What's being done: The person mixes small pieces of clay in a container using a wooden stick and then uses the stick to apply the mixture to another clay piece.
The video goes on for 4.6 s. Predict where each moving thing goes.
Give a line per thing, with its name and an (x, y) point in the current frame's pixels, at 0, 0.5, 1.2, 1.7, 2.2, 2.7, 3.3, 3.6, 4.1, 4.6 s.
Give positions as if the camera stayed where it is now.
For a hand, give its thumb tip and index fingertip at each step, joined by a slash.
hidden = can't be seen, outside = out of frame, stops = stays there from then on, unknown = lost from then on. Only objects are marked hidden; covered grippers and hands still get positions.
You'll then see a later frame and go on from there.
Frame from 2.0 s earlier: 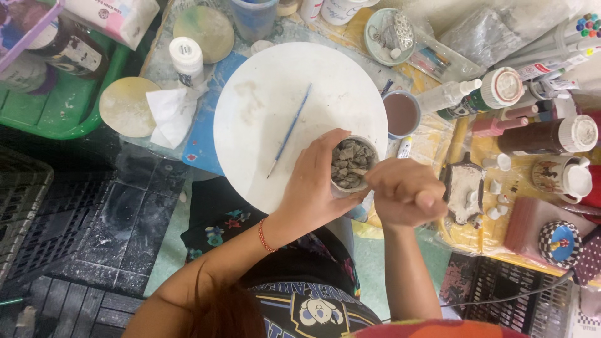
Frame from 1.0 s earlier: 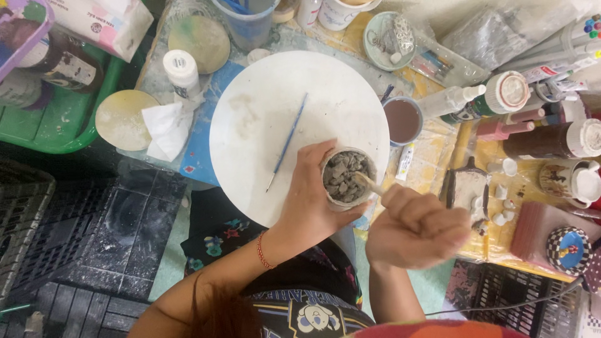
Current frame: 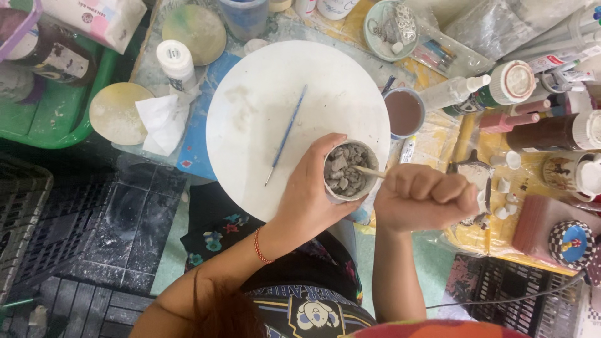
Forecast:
flat wooden stick: (376, 173) (375, 176) (368, 181) (391, 181) (377, 181) (379, 183) (379, 190) (383, 188) stops
left hand: (364, 197)/(342, 136) (362, 199)/(341, 136) (365, 205)/(341, 140) (361, 208)/(341, 142) stops
right hand: (477, 184)/(440, 202) (447, 245)/(416, 236) (428, 259)/(400, 249) (497, 259)/(443, 243) (477, 238)/(431, 234) (474, 252)/(425, 241) (479, 270)/(428, 253) (474, 274)/(423, 252) (480, 243)/(436, 235) (477, 254)/(429, 243)

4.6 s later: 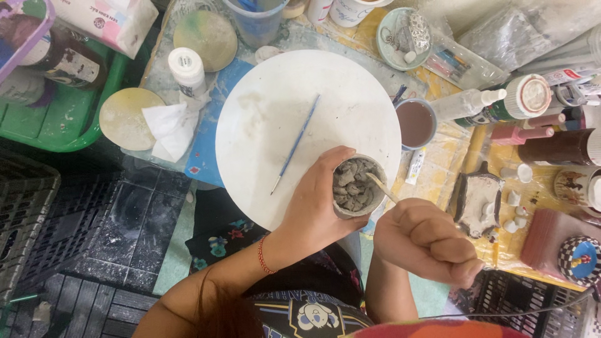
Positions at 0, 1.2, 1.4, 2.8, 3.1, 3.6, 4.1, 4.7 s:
flat wooden stick: (387, 192) (386, 198) (391, 197) (395, 199) (371, 198) (346, 176) (383, 202) (361, 196)
right hand: (483, 265)/(434, 251) (461, 281)/(420, 264) (493, 260)/(447, 255) (509, 278)/(449, 260) (452, 267)/(417, 259) (395, 209)/(392, 219) (492, 285)/(435, 267) (446, 255)/(413, 249)

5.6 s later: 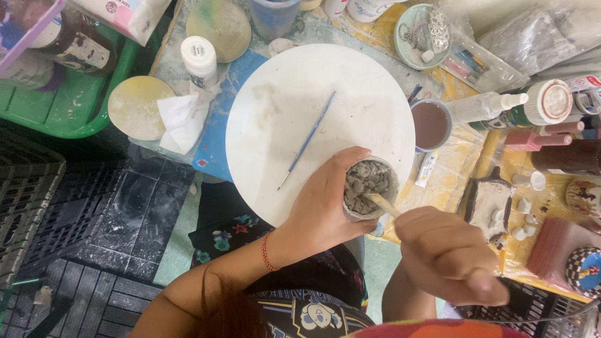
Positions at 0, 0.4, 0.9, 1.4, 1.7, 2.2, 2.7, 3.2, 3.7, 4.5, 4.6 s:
flat wooden stick: (388, 207) (364, 199) (362, 198) (360, 183) (363, 178) (402, 188) (389, 201) (362, 200) (356, 199) (364, 198) (363, 194)
left hand: (375, 223)/(365, 153) (378, 218)/(363, 150) (374, 210)/(362, 149) (374, 216)/(357, 153) (369, 217)/(357, 156) (371, 222)/(360, 155) (370, 222)/(360, 156) (378, 221)/(359, 152) (378, 224)/(364, 156) (380, 218)/(362, 152) (378, 217)/(363, 152)
right hand: (498, 281)/(457, 267) (439, 272)/(401, 264) (408, 289)/(382, 274) (459, 187)/(426, 208) (459, 147)/(431, 186) (564, 216)/(495, 232) (521, 253)/(462, 255) (450, 263)/(420, 259) (458, 248)/(410, 241) (435, 267)/(413, 259) (434, 254)/(414, 254)

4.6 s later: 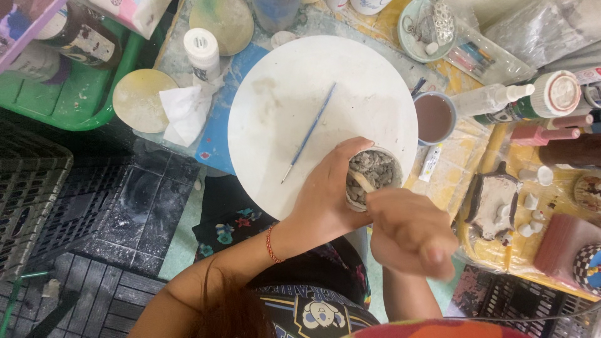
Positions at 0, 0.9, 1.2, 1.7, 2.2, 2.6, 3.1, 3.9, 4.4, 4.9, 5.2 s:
small cup of gray clay pieces: (374, 176) (382, 187) (439, 228) (461, 213) (464, 204) (472, 189) (480, 176) stops
flat wooden stick: (365, 185) (425, 214) (462, 222) (476, 234) (500, 229) (464, 226) (447, 217) (457, 205) stops
left hand: (381, 209)/(366, 142) (381, 220)/(375, 150) (416, 268)/(434, 188) (431, 255)/(455, 187) (441, 239)/(456, 181) (448, 235)/(458, 166) (447, 193)/(457, 186) (432, 186)/(454, 173) (439, 187)/(451, 171) (436, 193)/(451, 173) (433, 198)/(453, 171)
right hand: (437, 244)/(416, 245) (577, 277)/(513, 267) outside/(550, 264) (580, 262)/(537, 271) (554, 261)/(532, 250) (470, 255)/(469, 234) (455, 233)/(455, 222) (454, 210)/(461, 200) (448, 205)/(458, 198) (442, 205)/(459, 201) (459, 212)/(467, 196)

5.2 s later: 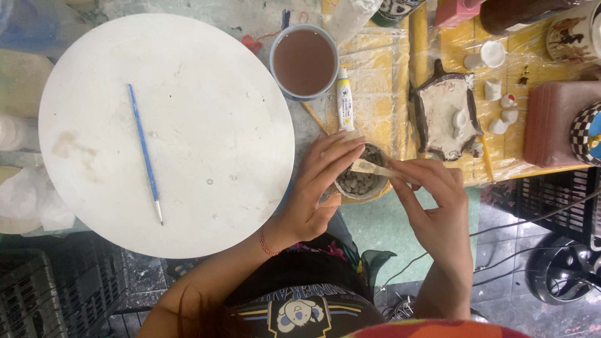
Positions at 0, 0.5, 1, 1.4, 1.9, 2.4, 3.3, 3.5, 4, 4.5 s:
flat wooden stick: (383, 171) (378, 172) (377, 171) (373, 171) (375, 171) (376, 166) (373, 173) stops
left hand: (342, 194)/(359, 146) (338, 199)/(360, 152) (336, 202)/(359, 157) (335, 204)/(358, 156) (339, 204)/(359, 158) (340, 200)/(354, 150) (346, 205)/(356, 153) (346, 204)/(349, 145) (341, 205)/(353, 150) (346, 197)/(353, 149)
right hand: (391, 182)/(391, 162) (379, 181)/(386, 168) (369, 182)/(384, 172) (364, 179)/(376, 169) (363, 179)/(377, 169) (385, 175)/(383, 158) (377, 181)/(376, 162) (374, 181)/(372, 163) (376, 179)/(384, 166) (385, 184)/(379, 166)

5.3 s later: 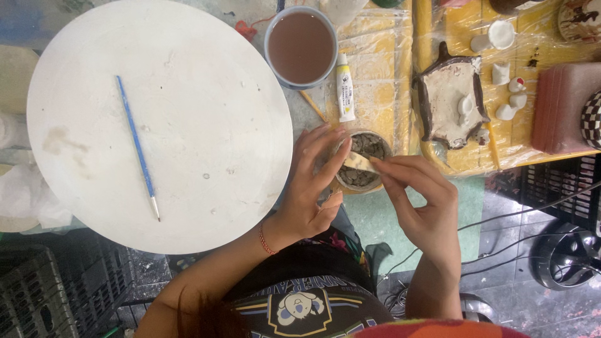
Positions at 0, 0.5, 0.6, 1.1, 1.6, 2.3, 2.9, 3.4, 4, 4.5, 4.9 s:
flat wooden stick: (370, 166) (370, 167) (370, 167) (372, 168) (373, 167) (376, 166) (383, 171) (381, 170) (383, 169) (383, 164) (386, 168)
left hand: (342, 195)/(350, 142) (343, 196)/(351, 144) (343, 197)/(352, 145) (342, 195)/(351, 141) (343, 193)/(354, 141) (345, 197)/(352, 135) (343, 191)/(362, 141) (342, 193)/(360, 142) (341, 193)/(366, 149) (333, 192)/(346, 135) (330, 190)/(347, 136)
right hand: (383, 175)/(380, 161) (377, 175)/(382, 164) (375, 174)/(383, 164) (382, 178)/(379, 164) (379, 175)/(383, 166) (381, 173)/(379, 156) (367, 170)/(384, 167) (374, 174)/(372, 150) (369, 172)/(374, 157) (379, 166)/(384, 159) (378, 167)/(386, 164)

